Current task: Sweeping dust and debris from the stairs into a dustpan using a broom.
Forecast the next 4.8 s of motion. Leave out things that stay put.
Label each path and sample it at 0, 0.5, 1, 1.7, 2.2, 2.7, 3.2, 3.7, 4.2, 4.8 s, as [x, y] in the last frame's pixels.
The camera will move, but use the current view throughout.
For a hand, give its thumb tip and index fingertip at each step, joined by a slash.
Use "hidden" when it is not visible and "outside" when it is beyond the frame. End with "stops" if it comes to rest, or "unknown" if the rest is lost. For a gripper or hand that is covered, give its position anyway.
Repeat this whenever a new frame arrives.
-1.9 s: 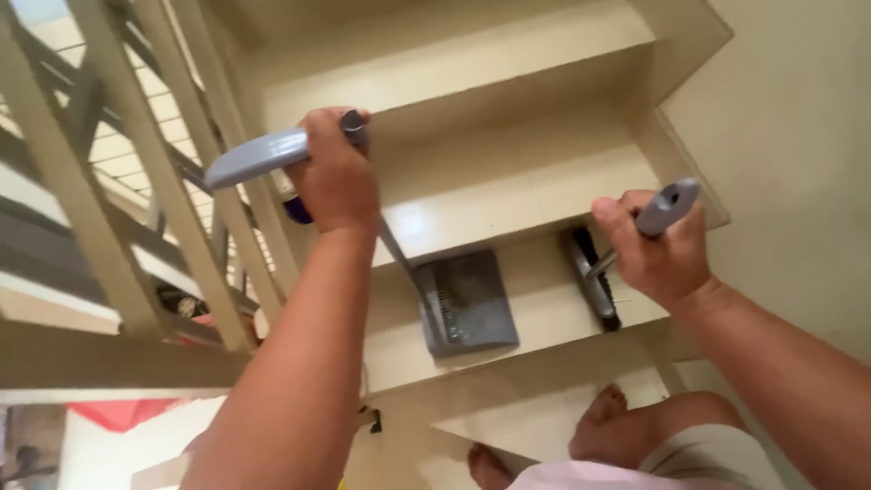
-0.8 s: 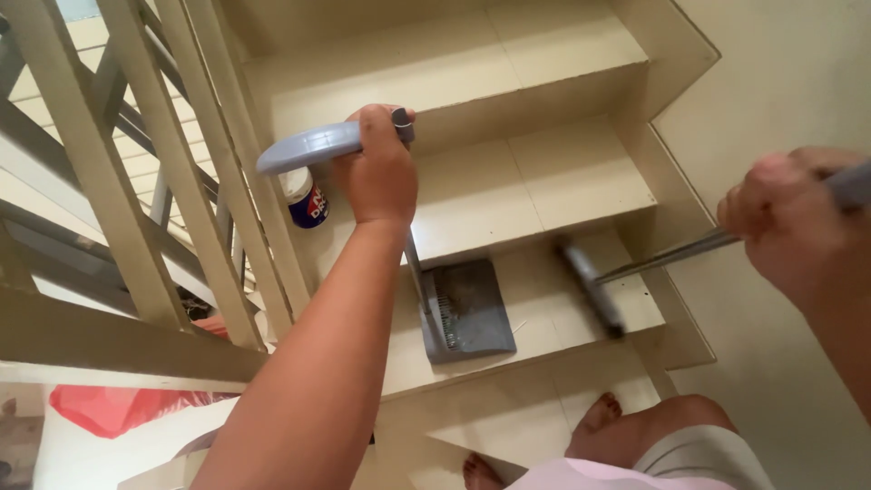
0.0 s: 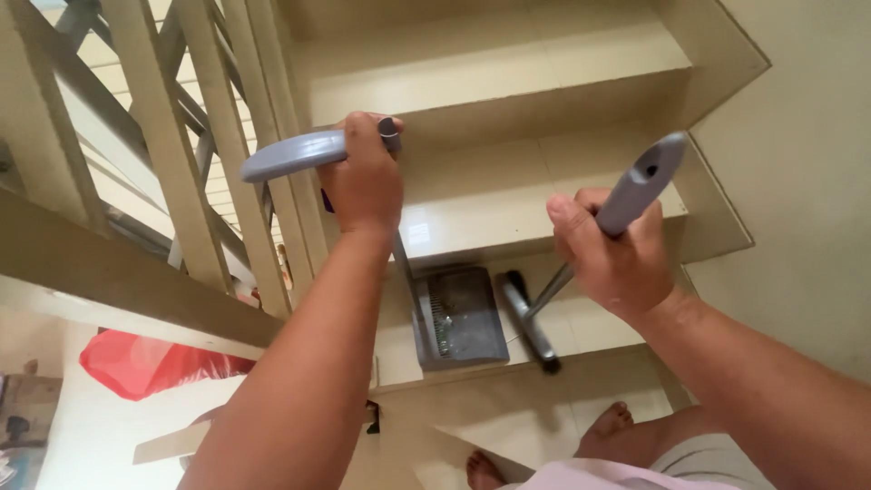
gray long-handled dustpan: [459, 317] [455, 322] [430, 332] [421, 336] [433, 333] [433, 336] [411, 354] [414, 415] [369, 397] [367, 331]
gray broom with black bristles: [531, 317] [541, 306] [576, 331] [464, 329] [569, 332] [486, 341] [495, 297] [442, 289] [363, 280] [336, 230]
left hand: [361, 112]/[389, 128] [360, 114]/[392, 133] [313, 121]/[350, 140] [313, 121]/[345, 136] [320, 123]/[353, 138] [318, 125]/[348, 142] [267, 201]/[307, 205] [228, 370]/[272, 357] [223, 402]/[265, 390] [192, 418]/[232, 400]
right hand: [556, 199]/[583, 256] [758, 134]/[766, 197] [594, 199]/[609, 251] [634, 120]/[638, 181] [633, 164]/[635, 216] [648, 150]/[651, 211] [681, 52]/[689, 131] outside/[573, 81] [413, 24]/[418, 58] outside/[385, 37]

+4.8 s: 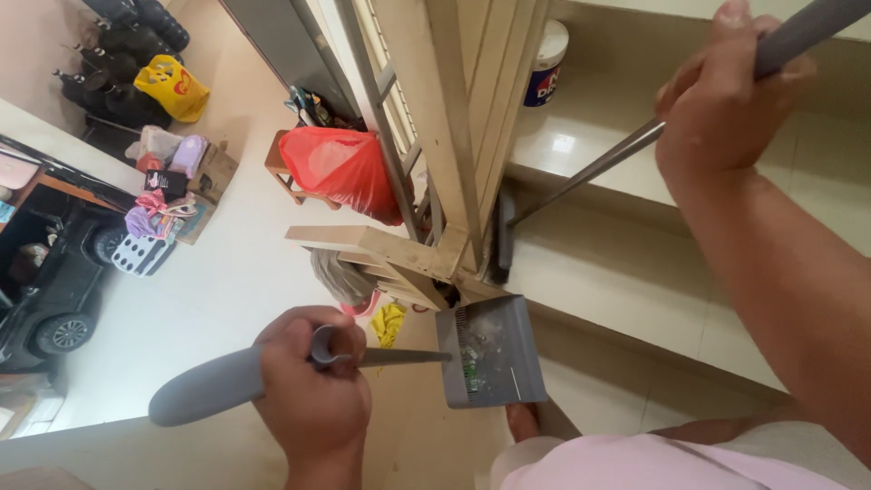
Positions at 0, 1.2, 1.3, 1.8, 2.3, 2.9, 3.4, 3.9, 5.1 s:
gray long-handled dustpan: [489, 353] [562, 345] [578, 348] [681, 344] [698, 327] [669, 328] [645, 319] [635, 314] [639, 327]
gray broom with black bristles: [508, 229] [657, 336] [664, 344] [745, 397] outside [859, 410] [726, 349] [718, 342] [769, 379]
left hand: [307, 326]/[343, 332] [389, 240]/[388, 238] [402, 242]/[398, 231] [519, 119]/[543, 150] [641, 91]/[653, 118] [649, 71]/[663, 103] [712, 89]/[725, 120] [717, 87]/[729, 117] [725, 86]/[735, 117]
right hand: [735, 19]/[712, 72] outside outside outside outside outside [854, 299]/[839, 362] outside outside

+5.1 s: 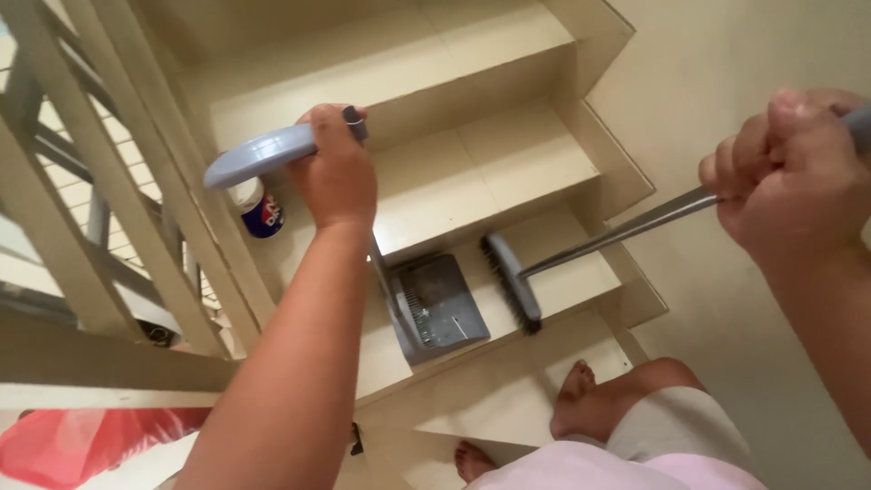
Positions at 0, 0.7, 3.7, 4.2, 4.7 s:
gray long-handled dustpan: [434, 308] [448, 316] hidden hidden outside
gray broom with black bristles: [519, 278] [571, 324] hidden hidden [393, 350]
left hand: [324, 106]/[356, 119] [300, 116]/[334, 131] unknown
right hand: [787, 96]/[784, 160] outside unknown

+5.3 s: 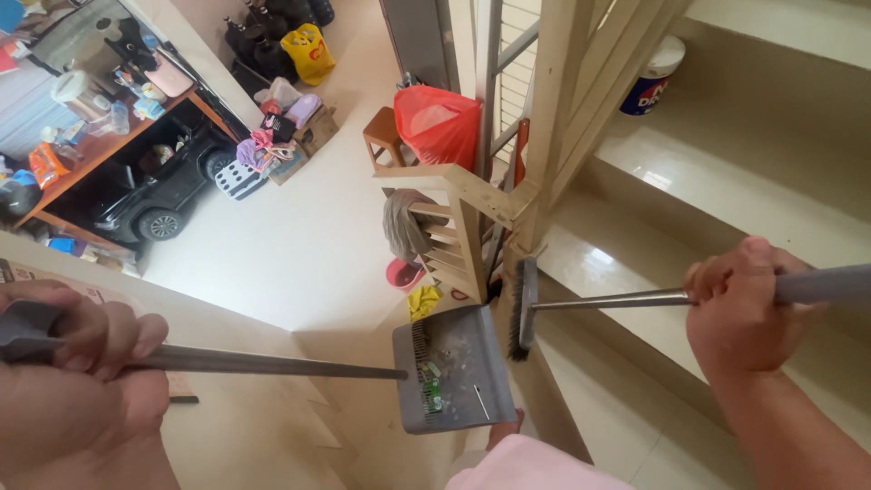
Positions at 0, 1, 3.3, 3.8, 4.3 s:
gray long-handled dustpan: [452, 369] [475, 320] hidden [668, 323] [649, 323]
gray broom with black bristles: [527, 308] [564, 294] [646, 423] [643, 427] [667, 438]
left hand: [26, 288]/[54, 305] [82, 183]/[89, 229] unknown
right hand: [757, 241]/[729, 293] [680, 232]/[663, 272] outside outside outside

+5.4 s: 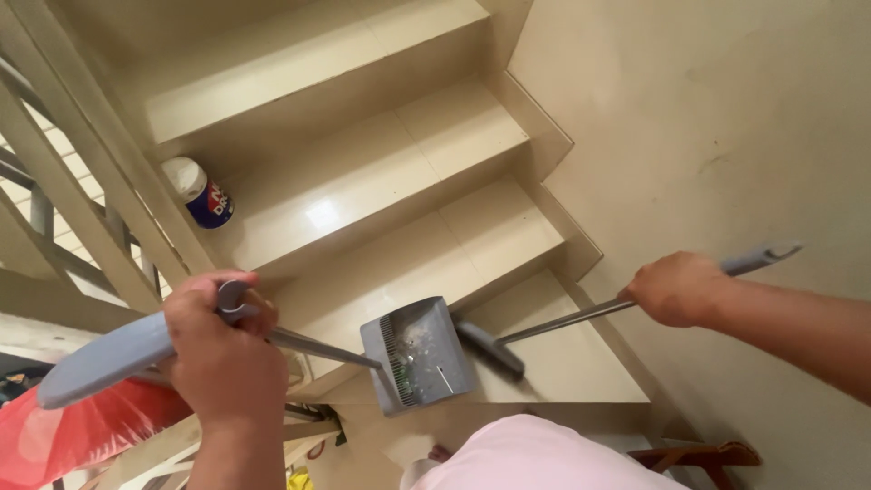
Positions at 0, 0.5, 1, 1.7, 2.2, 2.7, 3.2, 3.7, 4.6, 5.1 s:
gray long-handled dustpan: [416, 354] [418, 352] [418, 351] [422, 348] [425, 351] [420, 345] [420, 337] [416, 330] [419, 334] [410, 325]
gray broom with black bristles: [494, 346] [507, 337] [531, 324] [571, 326] [559, 316] [568, 304] [589, 321] [559, 311] [564, 307] [532, 312]
left hand: [216, 297]/[236, 288] [209, 293]/[246, 287] [226, 294]/[237, 291] [243, 263]/[283, 267] [261, 259]/[293, 263] [249, 260]/[284, 264] [255, 251]/[293, 256] [259, 229]/[284, 236] [290, 180]/[327, 189] [287, 159]/[322, 166]
right hand: [654, 293]/[628, 301] [664, 308]/[648, 315] [712, 317]/[691, 316] [773, 452]/[778, 453] [666, 448]/[673, 422] [642, 409]/[645, 386] [620, 398]/[614, 406] [595, 389]/[590, 375] [619, 394]/[621, 377] [611, 405]/[602, 380]

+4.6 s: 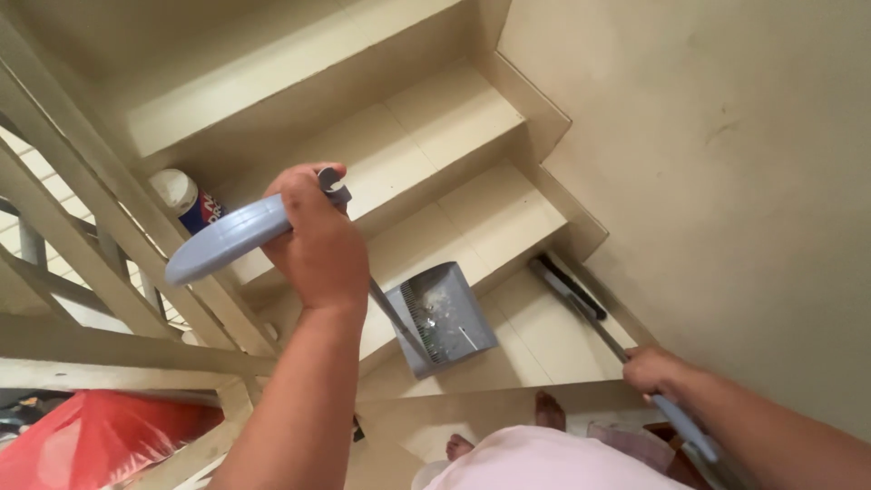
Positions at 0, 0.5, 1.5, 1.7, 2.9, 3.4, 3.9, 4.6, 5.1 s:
gray long-handled dustpan: [438, 318] [428, 309] [418, 308] [420, 305] [404, 308] [396, 320] [419, 310] [433, 279] [440, 265]
gray broom with black bristles: [570, 291] [539, 298] [525, 295] [526, 296] [513, 303] [505, 304] [510, 299] [507, 274] [506, 269]
left hand: [298, 172]/[334, 179] [292, 151]/[328, 156] [319, 207]/[354, 209] [319, 207]/[355, 209] [331, 222]/[357, 221] [326, 241]/[355, 240] [359, 242]/[379, 240] [380, 223]/[399, 221] [390, 212]/[408, 212]
right hand: [633, 372]/[632, 356] [626, 384]/[614, 360] [623, 381]/[615, 355] [624, 383]/[615, 356] [613, 388]/[607, 363] [608, 389]/[601, 366] [614, 390]/[604, 365] [618, 357]/[612, 342] [627, 350]/[624, 333]

